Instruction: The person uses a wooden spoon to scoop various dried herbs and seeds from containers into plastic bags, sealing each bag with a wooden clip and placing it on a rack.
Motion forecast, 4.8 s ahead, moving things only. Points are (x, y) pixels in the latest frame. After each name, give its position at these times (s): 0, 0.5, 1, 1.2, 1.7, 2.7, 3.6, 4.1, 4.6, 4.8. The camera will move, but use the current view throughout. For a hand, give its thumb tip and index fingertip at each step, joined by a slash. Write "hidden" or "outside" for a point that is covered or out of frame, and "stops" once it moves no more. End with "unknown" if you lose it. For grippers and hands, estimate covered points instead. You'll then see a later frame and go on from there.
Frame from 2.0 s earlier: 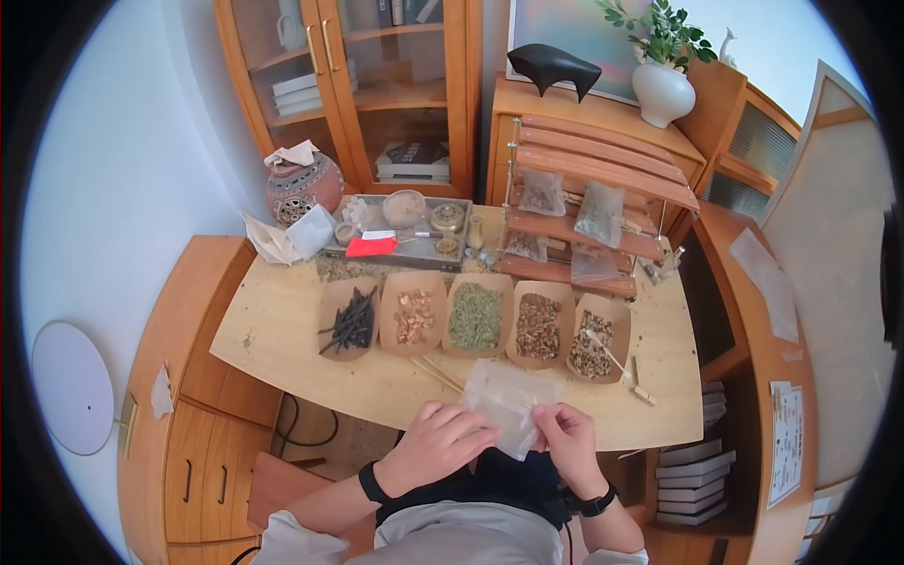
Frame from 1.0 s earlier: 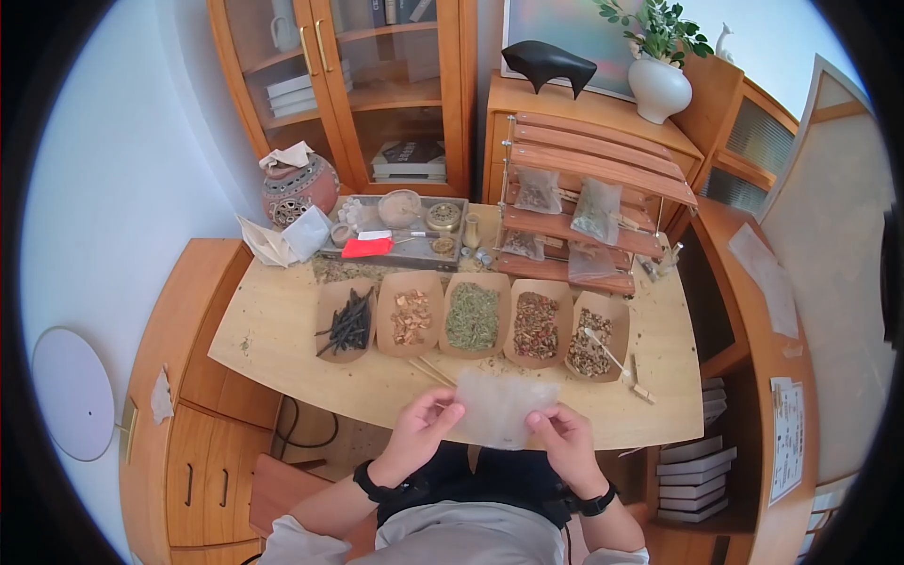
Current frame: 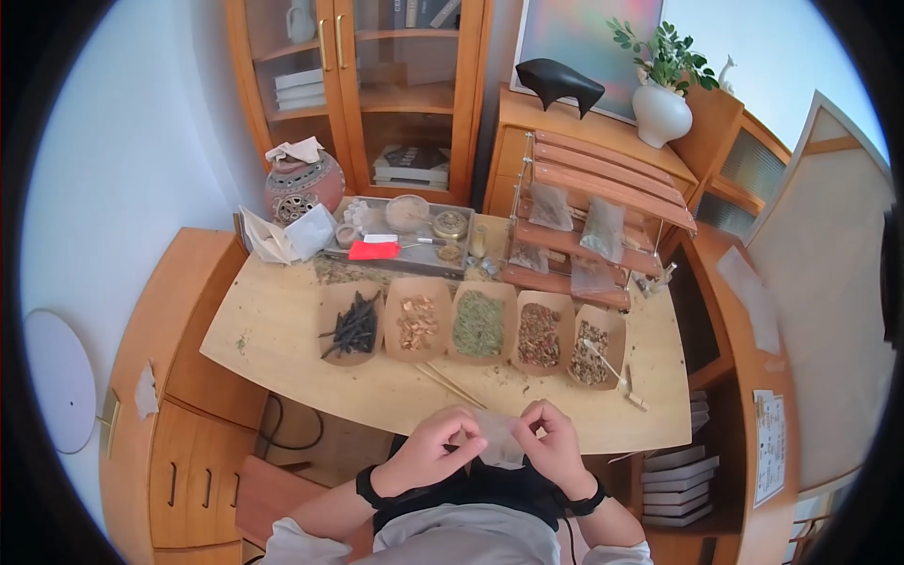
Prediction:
translucent white mesh bag: (499, 439) (445, 405) (423, 418) (422, 414) (394, 406) (276, 347) (278, 318) (284, 309) (311, 294) (312, 294)
wooden tongs: (452, 386) (452, 386) (452, 386) (452, 386) (452, 386) (454, 385) (374, 322) (370, 299) (350, 276) (353, 283)
left hand: (481, 443)/(477, 438) (427, 439)/(432, 428) (398, 441)/(401, 432) (396, 430)/(403, 416) (370, 377)/(412, 378) (259, 336)/(287, 323) (255, 308)/(276, 301) (259, 300)/(281, 294) (283, 295)/(315, 283) (284, 295)/(316, 283)
right hand: (510, 423)/(523, 429) (447, 428)/(464, 430) (437, 413)/(449, 416) (439, 398)/(452, 403) (407, 422)/(420, 418) (463, 399)/(472, 387) (382, 321)/(391, 322) (382, 297)/(386, 296) (356, 293)/(362, 289) (360, 300)/(365, 292)

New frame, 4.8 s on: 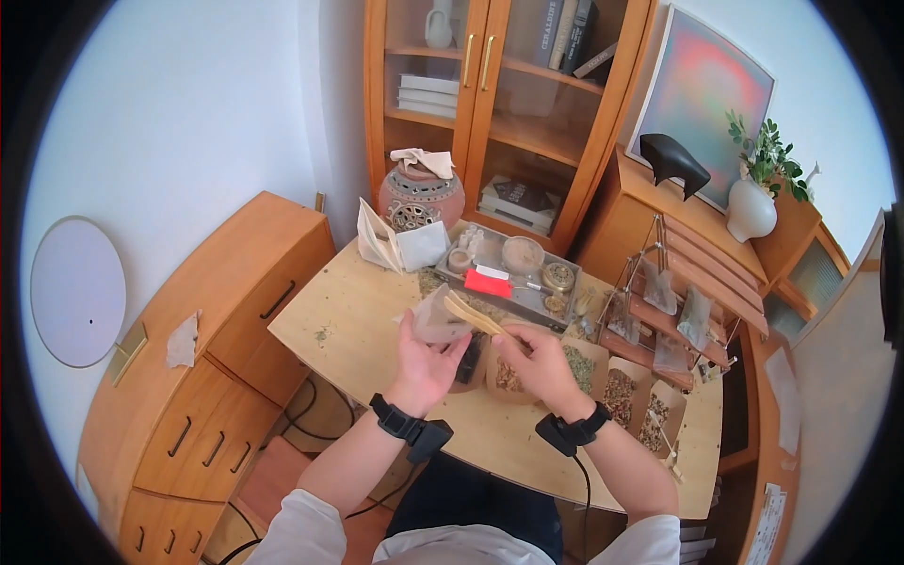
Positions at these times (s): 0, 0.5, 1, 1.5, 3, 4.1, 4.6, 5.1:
translucent white mesh bag: (435, 316) (398, 320) (401, 325) (422, 318) (407, 315) (395, 322) stops
wooden tongs: (475, 315) (489, 345) (482, 333) (461, 305) (470, 298) (463, 363) (469, 341) (477, 302)
black dried herb stick: hidden hidden hidden hidden hidden hidden (444, 326) (442, 306)
left hand: (407, 311)/(438, 305) (371, 313)/(397, 316) (375, 316)/(401, 321) (392, 314)/(425, 308) (381, 310)/(408, 305) (368, 316)/(394, 319) (366, 315)/(391, 319) (371, 314)/(394, 312)
right hand: (499, 340)/(499, 332) (516, 355)/(520, 354) (511, 338)/(514, 339) (484, 327)/(482, 323) (494, 320)/(494, 320) (479, 367)/(491, 371) (487, 350)/(492, 355) (498, 319)/(497, 325)

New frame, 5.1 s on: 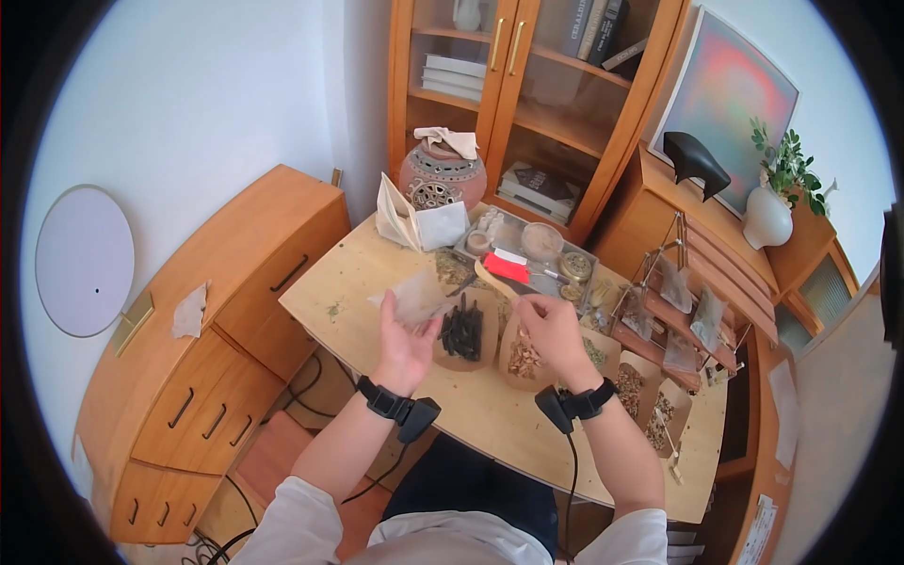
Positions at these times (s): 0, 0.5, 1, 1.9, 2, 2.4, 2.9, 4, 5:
translucent white mesh bag: (414, 298) (420, 299) (423, 298) (424, 300) (421, 299) (421, 299) (431, 300) (463, 319) (407, 305)
wooden tongs: (497, 284) (501, 263) (464, 301) (487, 323) (490, 323) (499, 295) (476, 294) (495, 290) (465, 332)
black dried herb stick: (462, 285) (458, 288) (432, 294) (427, 297) (424, 296) (425, 297) (432, 295) hidden hidden
left hand: (388, 290)/(411, 289) (394, 290)/(418, 289) (396, 290)/(424, 288) (398, 290)/(426, 297) (397, 289)/(422, 300) (394, 289)/(421, 296) (403, 291)/(435, 291) (436, 317)/(464, 310) (387, 307)/(406, 304)
right hand: (517, 302)/(516, 308) (522, 287)/(517, 292) (485, 322)/(495, 314) (510, 328)/(518, 329) (513, 327)/(521, 328) (525, 311)/(526, 307) (500, 317)/(500, 313) (495, 319)/(493, 317) (481, 339)/(490, 343)

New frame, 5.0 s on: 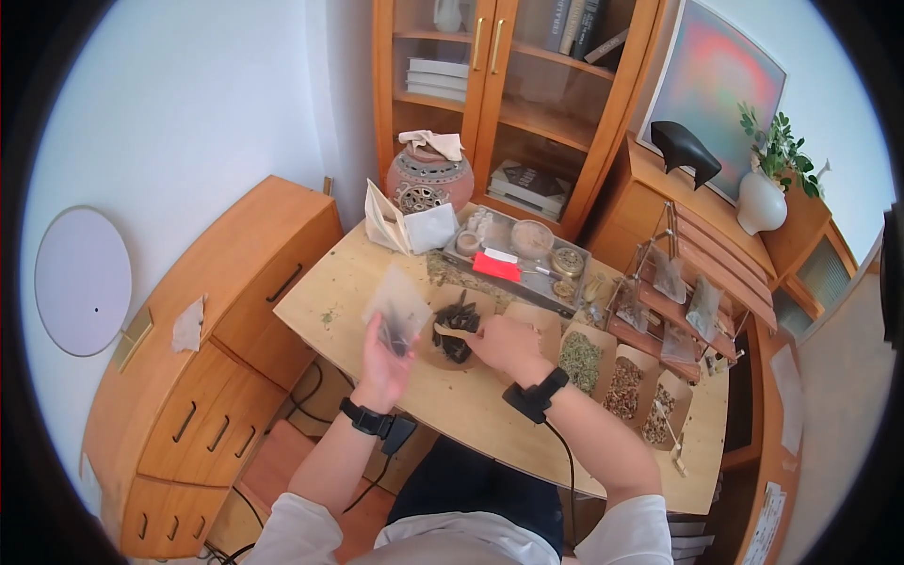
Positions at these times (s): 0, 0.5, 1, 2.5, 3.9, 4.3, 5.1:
wooden tongs: (456, 333) (469, 313) (446, 315) (482, 320) (458, 301) (448, 302) (477, 332)
right hand: (472, 339)/(483, 343) (492, 326)/(494, 332) (474, 333)/(482, 328) (499, 329)/(506, 333) (469, 311)/(481, 312) (470, 317)/(479, 320) (486, 338)/(501, 341)

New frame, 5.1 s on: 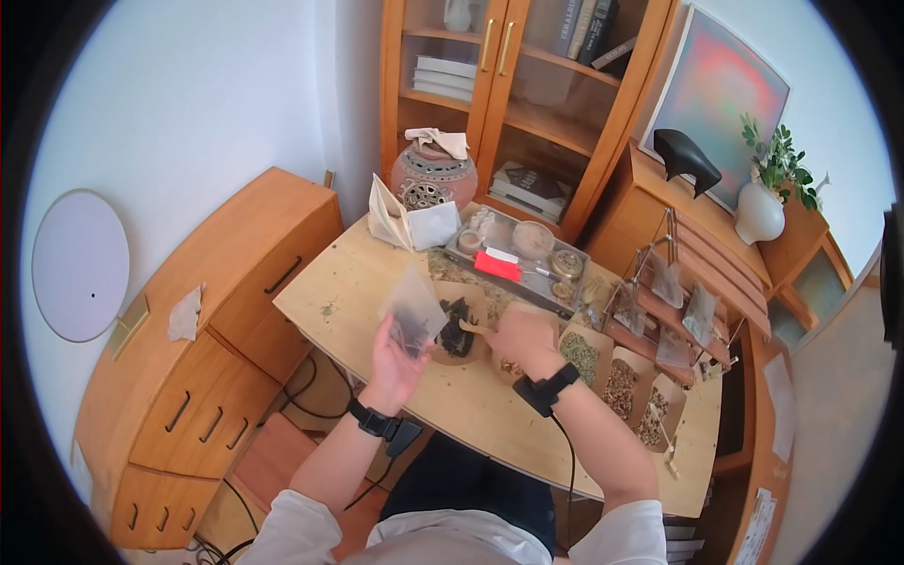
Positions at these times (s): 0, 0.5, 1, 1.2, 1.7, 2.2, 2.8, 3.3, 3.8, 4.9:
translucent white mesh bag: (412, 311) (411, 311) (421, 315) (421, 314) (411, 312) (414, 314) (418, 319) (425, 318) (438, 321) (408, 313)
wooden tongs: (477, 329) (475, 303) (458, 316) (452, 321) (484, 329) (466, 341) (493, 313) (467, 316) (457, 333) (472, 328)
left hand: (390, 313)/(412, 309) (389, 313)/(411, 310) (397, 315)/(420, 311) (398, 314)/(421, 311) (389, 314)/(409, 308) (391, 316)/(412, 312) (395, 318)/(417, 315) (401, 317)/(424, 311) (411, 320)/(433, 315) (388, 317)/(407, 308)
right hand: (487, 335)/(501, 339) (495, 319)/(502, 319) (481, 330)/(490, 328) (481, 334)/(490, 334) (505, 333)/(518, 334) (482, 346)/(496, 348) (516, 327)/(519, 326) (485, 328)/(492, 332) (484, 341)/(491, 339) (486, 336)/(495, 341)

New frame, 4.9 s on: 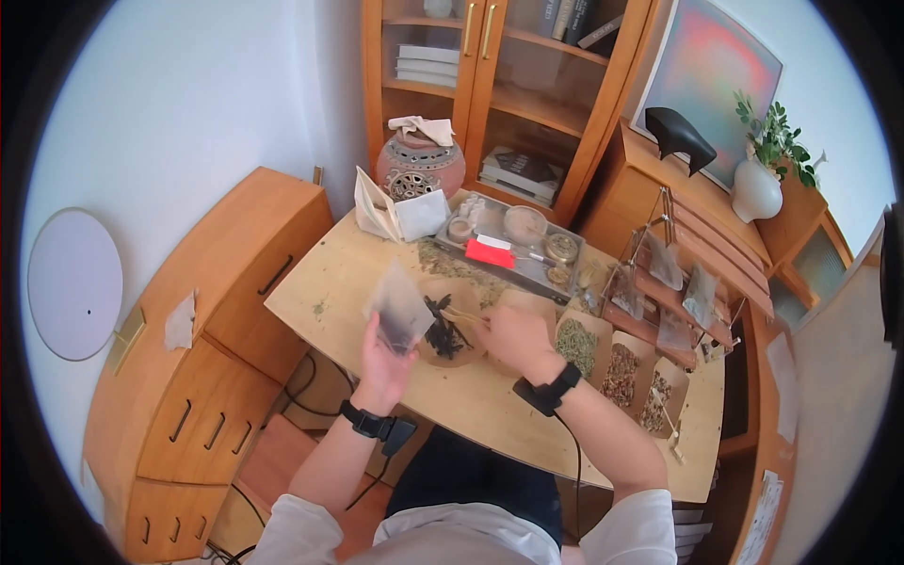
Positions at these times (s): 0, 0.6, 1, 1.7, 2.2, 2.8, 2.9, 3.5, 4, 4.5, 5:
translucent white mesh bag: (398, 308) (398, 309) (413, 310) (399, 309) (405, 327) (416, 334) (413, 333) (411, 326) (409, 323) (412, 325) (421, 332)
wooden tongs: (465, 319) (463, 299) (446, 301) (473, 330) (470, 334) (444, 337) (445, 334) (477, 342) (464, 322) (460, 315) (459, 333)
left hand: (377, 313)/(397, 303) (376, 311)/(395, 303) (389, 310)/(410, 302) (376, 313)/(397, 305) (383, 332)/(402, 319) (393, 341)/(415, 325) (390, 341)/(410, 325) (385, 334)/(405, 320) (385, 331)/(405, 319) (389, 332)/(410, 317) (394, 336)/(419, 323)
right hand: (480, 327)/(489, 331) (486, 306)/(488, 310) (472, 312)/(475, 312) (494, 335)/(500, 340) (494, 344)/(503, 347) (470, 348)/(476, 344) (473, 346)/(478, 347) (499, 346)/(507, 352) (478, 327)/(486, 334) (487, 333)/(488, 332) (479, 345)/(485, 337)

